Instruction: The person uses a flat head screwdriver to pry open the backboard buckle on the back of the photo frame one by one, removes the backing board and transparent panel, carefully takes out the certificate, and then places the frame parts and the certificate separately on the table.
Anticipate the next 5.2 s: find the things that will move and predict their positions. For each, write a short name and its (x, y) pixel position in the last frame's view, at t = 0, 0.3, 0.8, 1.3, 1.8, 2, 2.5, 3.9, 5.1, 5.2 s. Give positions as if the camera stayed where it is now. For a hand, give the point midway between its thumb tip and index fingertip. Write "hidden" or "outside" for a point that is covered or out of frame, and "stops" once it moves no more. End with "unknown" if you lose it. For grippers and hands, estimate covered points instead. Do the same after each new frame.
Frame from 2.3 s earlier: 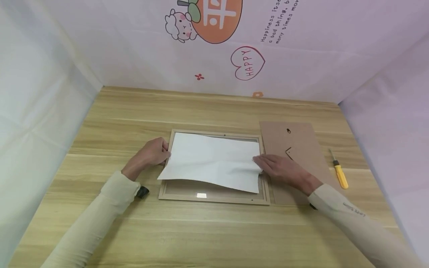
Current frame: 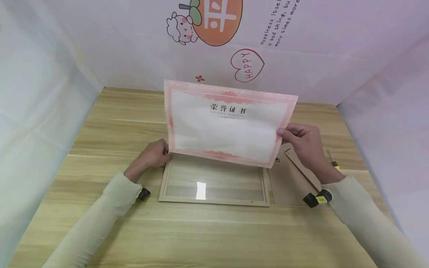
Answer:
pink-bordered paper certificate: (227, 124) (225, 112) (226, 102) (222, 109) (217, 118) (217, 122) stops
transparent panel: (215, 171) (215, 171) (215, 171) (215, 171) (215, 171) (215, 171) (215, 171) (215, 171) (209, 180) (209, 180)
wooden photo frame: (215, 168) (215, 168) (215, 168) (215, 168) (215, 168) (215, 168) (215, 168) (211, 183) stops
left hand: (173, 155) (172, 158) (171, 160) (170, 164) (169, 166) (170, 166) (169, 166) (169, 166) (174, 162) (174, 162)
right hand: (281, 131) (276, 123) (270, 109) (263, 111) (259, 114) (258, 116) (257, 119) (246, 137) (215, 172) (211, 177)

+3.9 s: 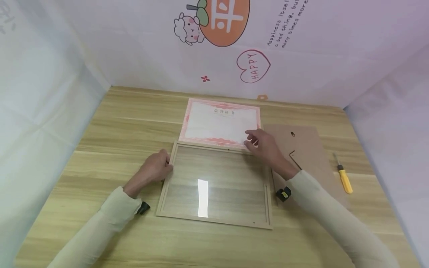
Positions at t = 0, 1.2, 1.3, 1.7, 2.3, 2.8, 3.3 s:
right hand: (250, 138) (219, 172) (215, 176) (193, 200) (194, 206) (200, 212) (199, 211)

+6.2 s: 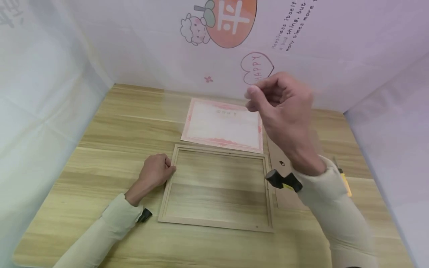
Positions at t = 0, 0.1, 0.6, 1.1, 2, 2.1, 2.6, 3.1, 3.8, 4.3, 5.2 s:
transparent panel: (214, 100) (204, 100) (168, 109) (152, 117) (142, 119) stops
right hand: (254, 90) (250, 89) (211, 106) (186, 122) (172, 126) (172, 125) (177, 130) (179, 131) (188, 138) stops

